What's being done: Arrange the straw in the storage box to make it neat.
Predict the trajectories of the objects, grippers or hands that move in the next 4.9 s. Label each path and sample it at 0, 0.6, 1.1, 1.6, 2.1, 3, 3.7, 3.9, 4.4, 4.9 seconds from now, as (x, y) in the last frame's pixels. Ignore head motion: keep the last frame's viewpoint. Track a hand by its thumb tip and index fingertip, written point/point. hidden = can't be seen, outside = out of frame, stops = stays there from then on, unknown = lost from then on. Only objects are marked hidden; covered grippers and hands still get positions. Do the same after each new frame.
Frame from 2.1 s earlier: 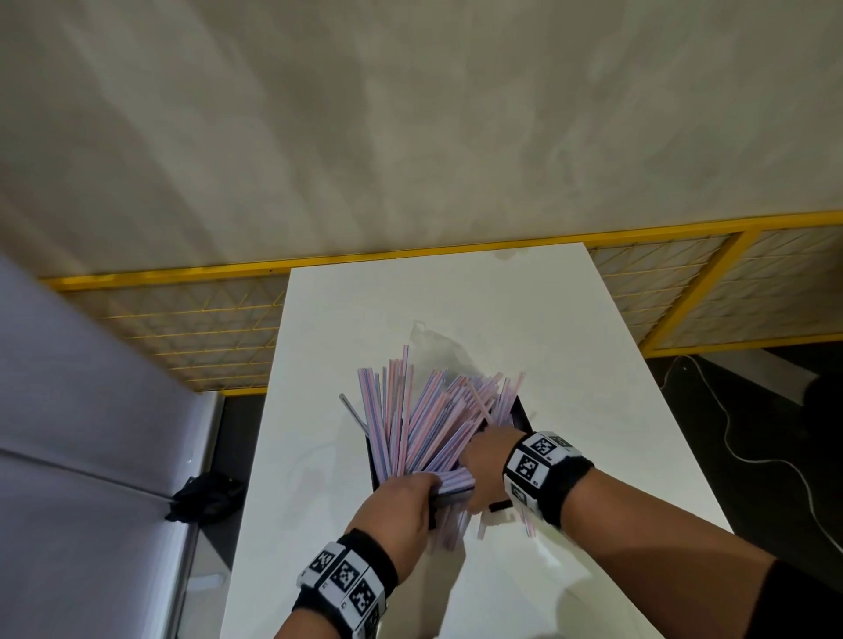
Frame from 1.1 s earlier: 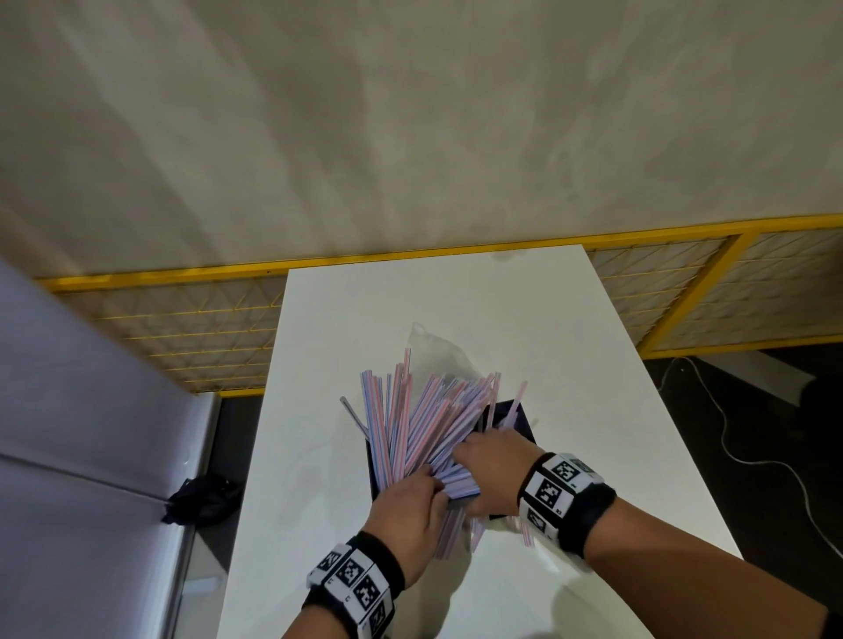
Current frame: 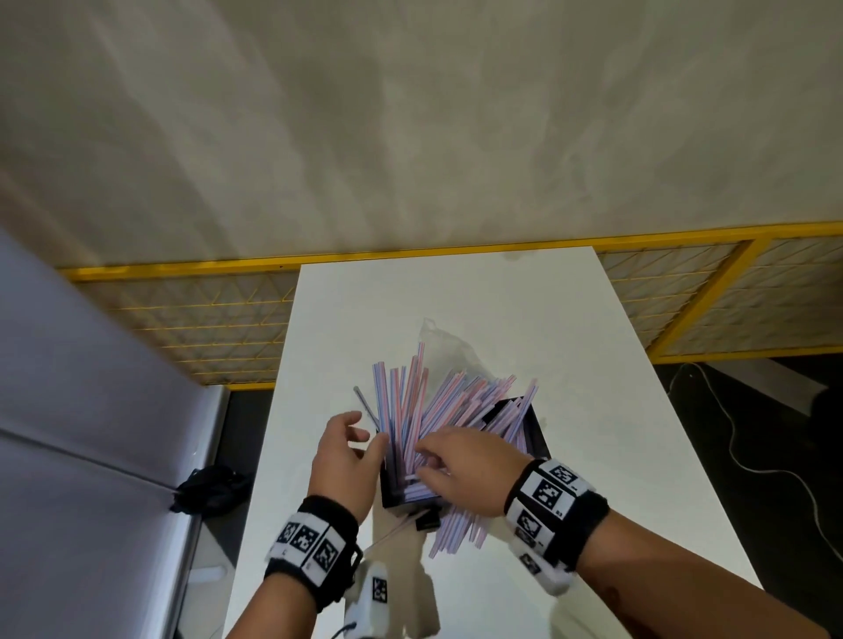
bunch of pink and purple straws: (440, 416) (445, 415) (449, 413) (451, 411) (452, 405) (453, 429) (441, 421) (421, 420) (437, 423) (438, 419)
left hand: (382, 432)/(364, 417) (393, 424)/(384, 435) (403, 427)/(399, 419) (409, 421)/(393, 431) (408, 399)/(398, 399) (427, 454)/(414, 433) (448, 471)/(440, 467) (452, 472)/(447, 474) (449, 473)/(445, 455) (449, 473)/(444, 475)
right hand: (417, 466)/(428, 467) (405, 429)/(398, 435) (411, 433)/(409, 444) (415, 431)/(419, 441) (409, 419)/(410, 424) (474, 462)/(474, 449) (461, 448)/(478, 431) (448, 445)/(457, 426) (453, 474)/(489, 482) (446, 489)/(441, 468)

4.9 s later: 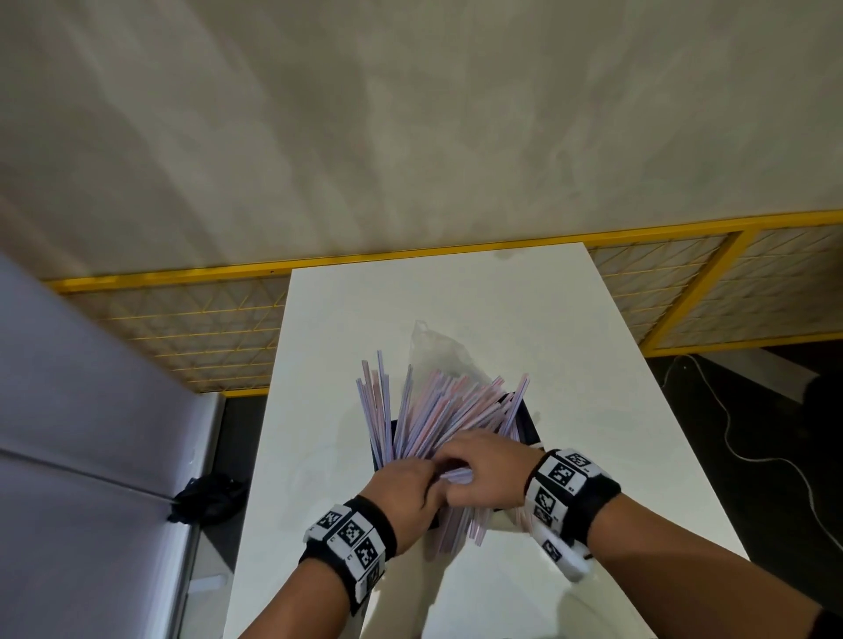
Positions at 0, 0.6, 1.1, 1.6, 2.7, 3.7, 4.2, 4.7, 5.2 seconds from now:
bunch of pink and purple straws: (432, 422) (434, 430) (438, 432) (436, 433) (441, 428) (441, 425) (438, 436) stops
left hand: (444, 475)/(440, 477) (457, 491)/(444, 475) (458, 486)/(439, 490) (457, 485)/(441, 489) (456, 487)/(452, 471) (444, 480)/(447, 468) (350, 482)/(356, 483) (400, 528)/(395, 518) (375, 585)/(371, 597)
right hand: (442, 492)/(437, 471) (465, 503)/(460, 468) (472, 519)/(483, 487) (468, 528)/(475, 490) (479, 516)/(467, 474) (471, 514)/(472, 484) (465, 494)/(466, 467) (452, 497)/(454, 488) (455, 485)/(462, 494)

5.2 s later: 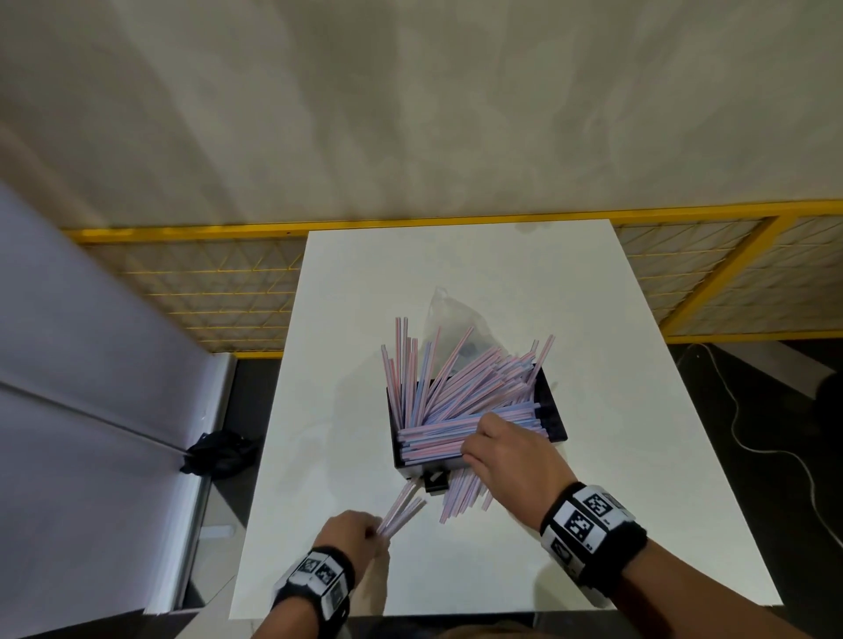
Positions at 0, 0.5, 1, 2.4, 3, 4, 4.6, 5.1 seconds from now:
bunch of pink and purple straws: (457, 402) (456, 400) (454, 379) (455, 391) (439, 378) (436, 381) (461, 392) (455, 390)
left hand: (383, 540)/(379, 551) (311, 520)/(311, 529) (432, 407)/(433, 408) (469, 435)/(464, 426) (469, 423)/(464, 394) (479, 427)/(454, 409) (487, 435)/(481, 442) (484, 435)/(485, 424)
right hand: (469, 450)/(475, 459) (459, 452)/(460, 442) (454, 403)/(440, 397) (481, 463)/(482, 419) (482, 450)/(485, 420) (482, 439)/(479, 405) (554, 453)/(555, 444) (520, 458)/(525, 452)

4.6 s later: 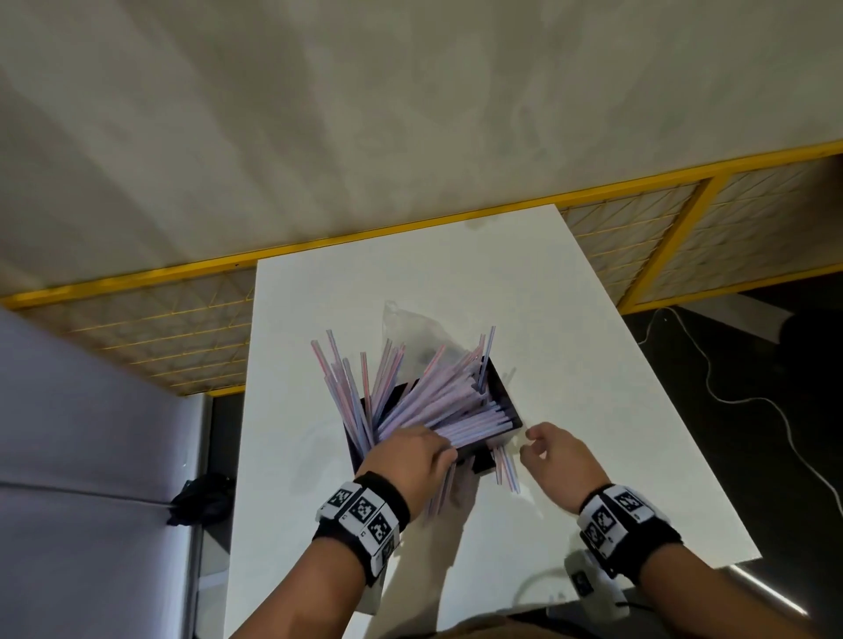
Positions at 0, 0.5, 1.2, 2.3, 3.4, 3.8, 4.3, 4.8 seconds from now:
bunch of pink and purple straws: (421, 406) (416, 403) (412, 395) (413, 398) (395, 385) (397, 390) (383, 393) (366, 390)
single pink straw: hidden hidden (520, 487) (435, 571) stops
left hand: (452, 446)/(449, 452) (450, 445)/(452, 432) (453, 443)/(431, 403) (449, 437)/(428, 409) (427, 423)/(433, 419) (444, 423)/(445, 437) (429, 419)/(431, 416) (420, 414)/(405, 421)
right hand: (524, 449)/(526, 439) (495, 458)/(499, 450) (517, 481)/(517, 492) (561, 482)/(569, 495) (446, 420)/(453, 423) (459, 396)/(469, 406) (446, 395)/(451, 405) (426, 402)/(434, 413)

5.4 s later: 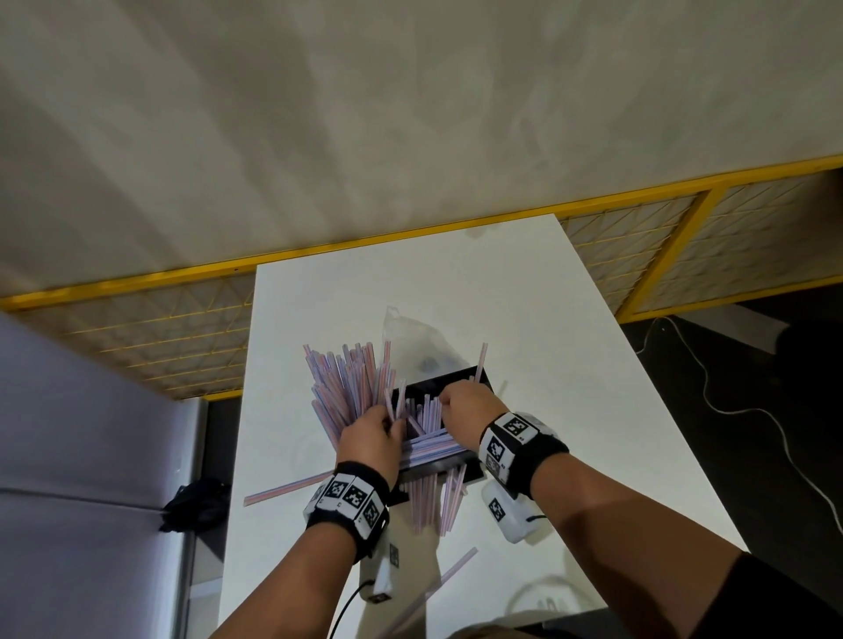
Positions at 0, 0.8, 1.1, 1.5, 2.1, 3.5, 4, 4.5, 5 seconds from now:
bunch of pink and purple straws: (361, 395) (363, 395) (358, 391) (375, 392) (368, 389) (370, 384) (375, 382) (382, 397) (381, 399)
left hand: (396, 417)/(393, 429) (421, 421)/(407, 445) (404, 416)/(395, 415) (427, 425)/(430, 420) (419, 417)/(400, 434) (420, 396)/(417, 410) (425, 403)/(413, 379) (379, 392)/(367, 364) (402, 435)/(394, 415)
right hand: (453, 406)/(450, 412) (425, 413)/(434, 420) (431, 413)/(449, 423) (432, 412)/(432, 412) (422, 411)/(429, 413) (423, 420)/(425, 420) (422, 406)/(423, 410) (438, 411)/(446, 417) (446, 428)/(460, 436)

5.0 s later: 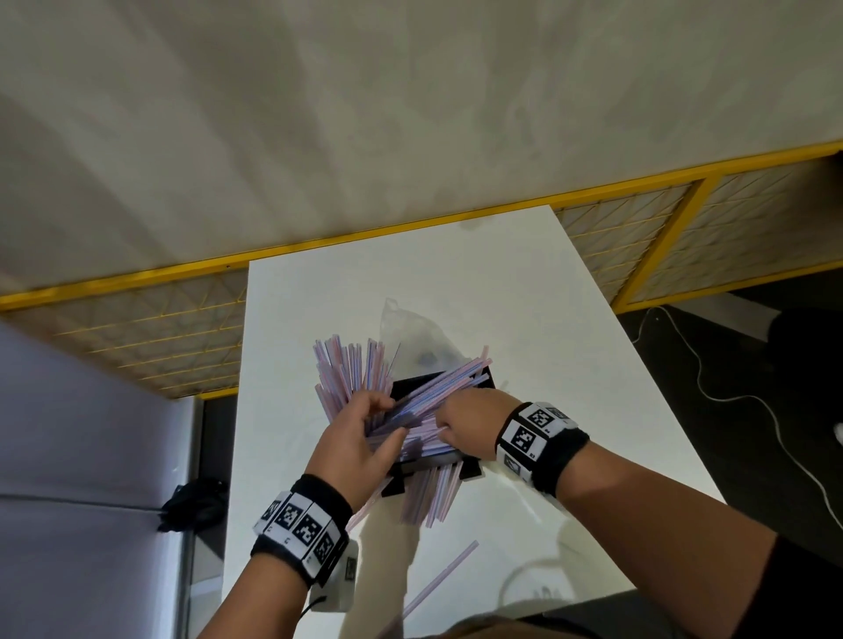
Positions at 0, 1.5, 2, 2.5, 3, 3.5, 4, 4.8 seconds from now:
bunch of pink and purple straws: (379, 395) (349, 383) (341, 383) (350, 377) (354, 375) (346, 375) stops
black storage box: (425, 422) (425, 422) (425, 422) (425, 422) (428, 405) (423, 403) stops
left hand: (402, 431)/(394, 412) (374, 412)/(356, 411) (356, 431)/(334, 430) (427, 399)/(421, 375) (421, 408)/(426, 399) (408, 408)/(402, 391) (405, 412)/(385, 374) (405, 413)/(382, 376)
right hand: (445, 423)/(460, 430) (373, 400)/(376, 402) (364, 425)/(369, 411) (408, 416)/(404, 407) (440, 406)/(439, 395) (442, 403)/(446, 406) (437, 392)/(442, 395) (457, 399)/(457, 410)

